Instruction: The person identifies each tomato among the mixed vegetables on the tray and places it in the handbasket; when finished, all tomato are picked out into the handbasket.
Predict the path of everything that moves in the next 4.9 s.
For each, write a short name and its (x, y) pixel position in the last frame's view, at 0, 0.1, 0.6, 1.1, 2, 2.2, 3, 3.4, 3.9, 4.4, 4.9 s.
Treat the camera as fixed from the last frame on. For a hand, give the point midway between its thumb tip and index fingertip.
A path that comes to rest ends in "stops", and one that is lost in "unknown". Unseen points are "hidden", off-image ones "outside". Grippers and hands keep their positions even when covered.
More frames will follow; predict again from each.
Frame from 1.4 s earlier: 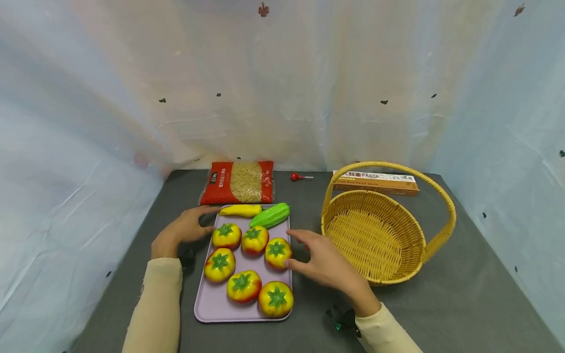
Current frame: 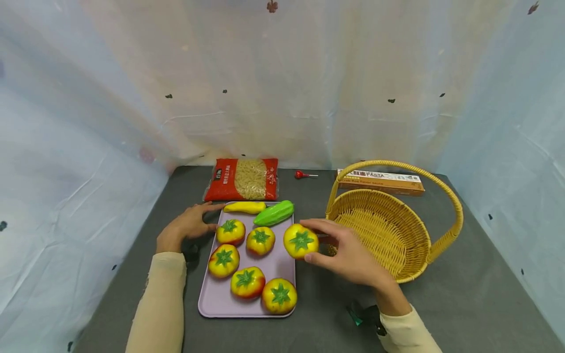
yellow-red tomato: (301, 241) (314, 238) (359, 232) (346, 234) (343, 238) stops
yellow-red tomato: (279, 296) (279, 296) (279, 296) (279, 296) (279, 296) (279, 296) (279, 296) (279, 296) (278, 295) (301, 281) (360, 260)
right hand: (298, 241) (313, 238) (361, 230) (348, 233) (351, 232) (348, 246) (292, 284) (281, 290) (274, 295) (300, 280) (363, 258)

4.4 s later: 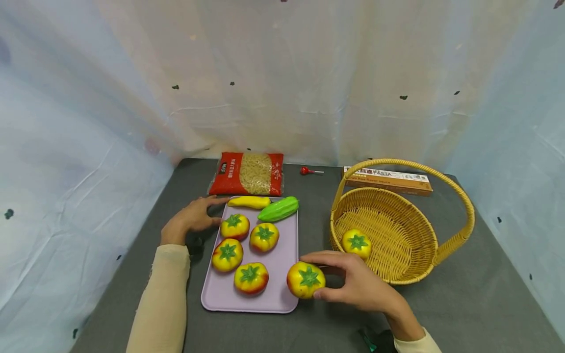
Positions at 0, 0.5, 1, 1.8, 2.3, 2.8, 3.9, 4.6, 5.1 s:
yellow-red tomato: (305, 279) (366, 261) (392, 257) (363, 249) (371, 252) (379, 242) stops
yellow-red tomato: (264, 237) (264, 237) (264, 237) (264, 237) (264, 237) (264, 237) (264, 237) (264, 235) (292, 231)
right hand: (304, 279) (368, 259) (395, 255) (362, 246) (367, 244) (342, 237) (258, 233) (258, 235) (289, 229)

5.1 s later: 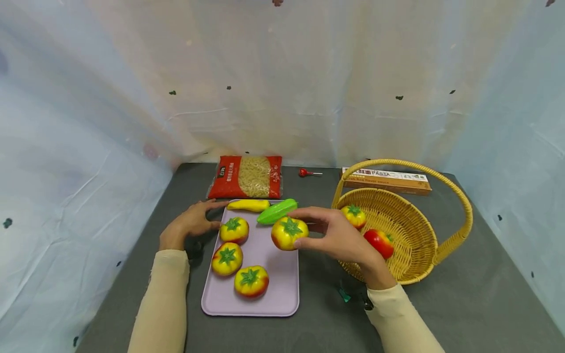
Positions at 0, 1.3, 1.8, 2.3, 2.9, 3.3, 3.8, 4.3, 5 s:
yellow-red tomato: (290, 233) (357, 241) (368, 255) stops
yellow-red tomato: (252, 281) (252, 281) (252, 281) (252, 281) (252, 281) (252, 281) (250, 283) (290, 268) (354, 244)
right hand: (287, 231) (354, 240) (351, 232) (333, 241) (274, 263) (255, 273) (246, 282) (289, 266) (355, 243)

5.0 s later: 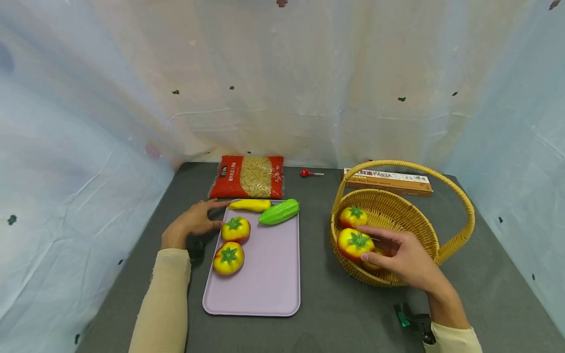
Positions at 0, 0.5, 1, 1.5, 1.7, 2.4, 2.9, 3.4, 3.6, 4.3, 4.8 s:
yellow-red tomato: (356, 244) (351, 233) (350, 240) stops
yellow-red tomato: (229, 259) (229, 259) (229, 259) (229, 259) (229, 259) (229, 259) (223, 261) (230, 264) (246, 266) (365, 250) (358, 244)
right hand: (357, 244) (351, 234) (346, 231) (292, 240) (260, 249) (233, 254) (224, 259) (227, 263) (246, 265) (365, 250) (356, 246)

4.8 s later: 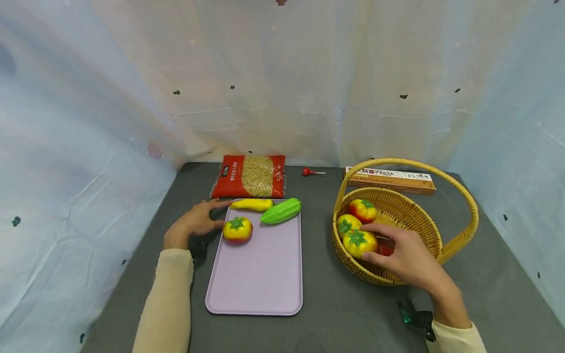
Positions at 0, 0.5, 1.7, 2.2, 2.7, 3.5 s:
yellow-red tomato: (237, 230) (237, 230) (237, 230) (237, 230) (238, 228) (265, 235)
right hand: (358, 244) (354, 243) (264, 233) (235, 225) (233, 223) (264, 232)

